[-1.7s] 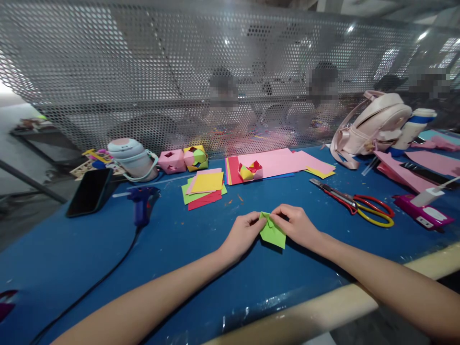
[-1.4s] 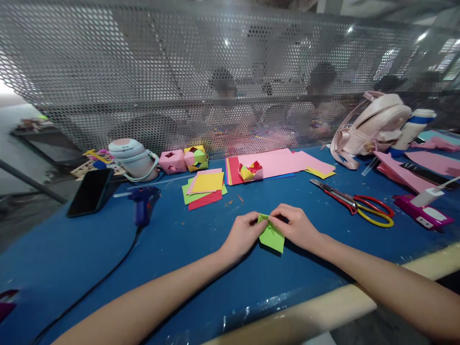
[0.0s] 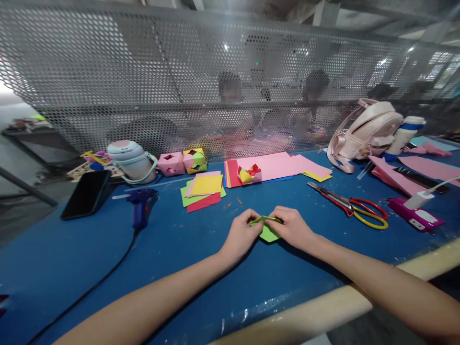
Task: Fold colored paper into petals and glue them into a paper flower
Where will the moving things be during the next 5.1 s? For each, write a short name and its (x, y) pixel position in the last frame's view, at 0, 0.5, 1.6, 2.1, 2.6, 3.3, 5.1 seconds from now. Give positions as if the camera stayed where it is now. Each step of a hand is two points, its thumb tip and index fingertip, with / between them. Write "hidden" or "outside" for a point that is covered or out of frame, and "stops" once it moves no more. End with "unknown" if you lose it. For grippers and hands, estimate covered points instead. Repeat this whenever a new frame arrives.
left hand: (262, 223)/(263, 224) (260, 219)/(259, 223) (267, 221)/(259, 224) (270, 224)/(261, 226) stops
right hand: (268, 220)/(271, 227) (270, 214)/(266, 212) (270, 219)/(272, 216) (274, 222)/(275, 214) (285, 220)/(288, 219) (272, 226)/(266, 225) unknown

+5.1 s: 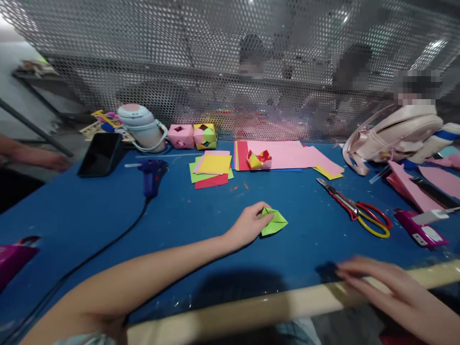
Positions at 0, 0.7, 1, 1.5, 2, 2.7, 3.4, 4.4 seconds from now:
folded green paper petal: (273, 222) (272, 226) (273, 225) (273, 220) (274, 221) (268, 218) (270, 222) (266, 213)
left hand: (275, 215)/(273, 217) (272, 212)/(277, 218) (273, 212)/(277, 215) (271, 208)/(275, 211) (268, 211)/(275, 208) (266, 204)/(268, 212) (272, 209)/(272, 214) (267, 212)/(267, 209)

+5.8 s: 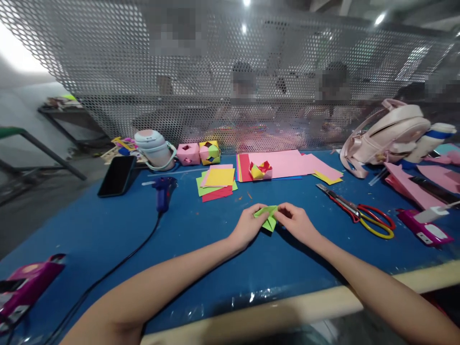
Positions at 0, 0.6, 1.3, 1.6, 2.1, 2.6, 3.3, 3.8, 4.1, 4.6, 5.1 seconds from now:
folded green paper petal: (269, 218) (271, 224) (272, 229) (272, 224) (271, 226) (273, 230) (274, 231) (270, 218) (268, 220) (268, 221) (273, 215)
left hand: (271, 212)/(273, 212) (273, 212)/(277, 216) (274, 216)/(276, 220) (274, 213)/(275, 217) (271, 212)/(274, 217) (274, 216)/(277, 221) (276, 223)/(277, 224) (272, 216)/(272, 216) (268, 217)/(270, 215) (267, 218)/(270, 216) (273, 217)/(274, 212)

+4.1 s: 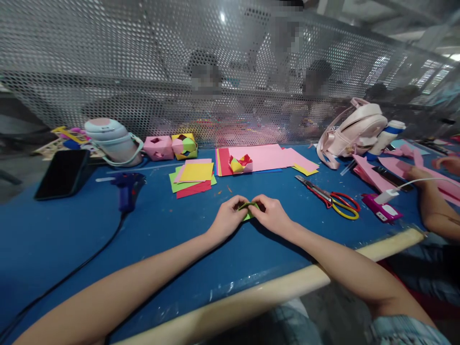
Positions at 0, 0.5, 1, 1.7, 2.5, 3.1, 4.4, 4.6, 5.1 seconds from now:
folded green paper petal: (248, 211) (247, 212) (253, 207) (255, 216) (252, 215) (249, 214) (270, 176) stops
stack of yellow, pink and green paper squares: (195, 172) (195, 172) (195, 172) (195, 172) (195, 172) (195, 172) (201, 172) (202, 169) (195, 162)
left hand: (248, 209)/(250, 207) (247, 209)/(250, 207) (253, 209)/(254, 203) (253, 204)/(257, 212) (253, 207)/(254, 206) (250, 210)/(252, 209) (204, 181)/(199, 180) (202, 175)/(200, 179) (191, 170)/(192, 174)
right hand: (252, 206)/(251, 206) (253, 209)/(252, 212) (259, 205)/(258, 209) (258, 204)/(255, 210) (258, 207)/(257, 208) (255, 209)/(253, 208) (278, 178)/(277, 174) (250, 184)/(246, 182) (205, 184)/(210, 188)

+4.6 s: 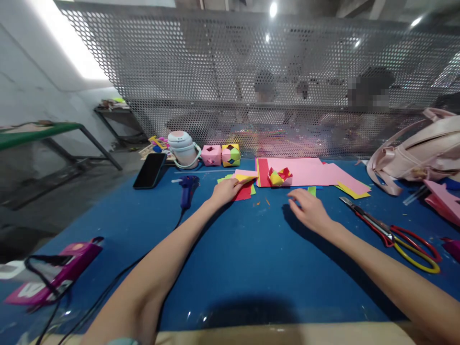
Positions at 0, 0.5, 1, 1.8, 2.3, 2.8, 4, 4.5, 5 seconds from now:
red paper square: (244, 194) (236, 191) (252, 199) (296, 217) (298, 233) (297, 238) (294, 237) stops
left hand: (243, 184)/(240, 187) (235, 178)/(235, 182) (243, 190)/(240, 191) (286, 211)/(289, 209) (279, 223)/(282, 227) (278, 225)/(278, 230) (285, 255)/(286, 257) (284, 253)/(285, 254) (288, 260)/(286, 258)
right hand: (291, 202)/(286, 198) (246, 194)/(249, 198) (273, 204)/(267, 205) (303, 213)/(302, 209) (301, 230)/(293, 223) (304, 238)/(294, 230) (310, 252)/(302, 248) stops

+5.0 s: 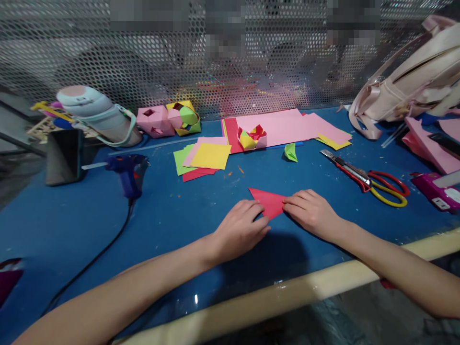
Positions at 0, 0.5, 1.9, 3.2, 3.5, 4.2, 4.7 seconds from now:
red paper square: (269, 204) (262, 202) (275, 204) (269, 181) (272, 183) (269, 193) (267, 200)
left hand: (268, 227)/(267, 224) (282, 247)/(270, 226) (273, 217)/(261, 200) (250, 189)/(252, 192) (256, 190)/(255, 190) (253, 192)/(252, 194) (250, 193)/(254, 195)
right hand: (290, 211)/(283, 209) (269, 208)/(255, 198) (310, 214)/(296, 205) (285, 171)/(281, 172) (283, 188)/(272, 178) (282, 188)/(276, 187) (274, 194)/(270, 193)

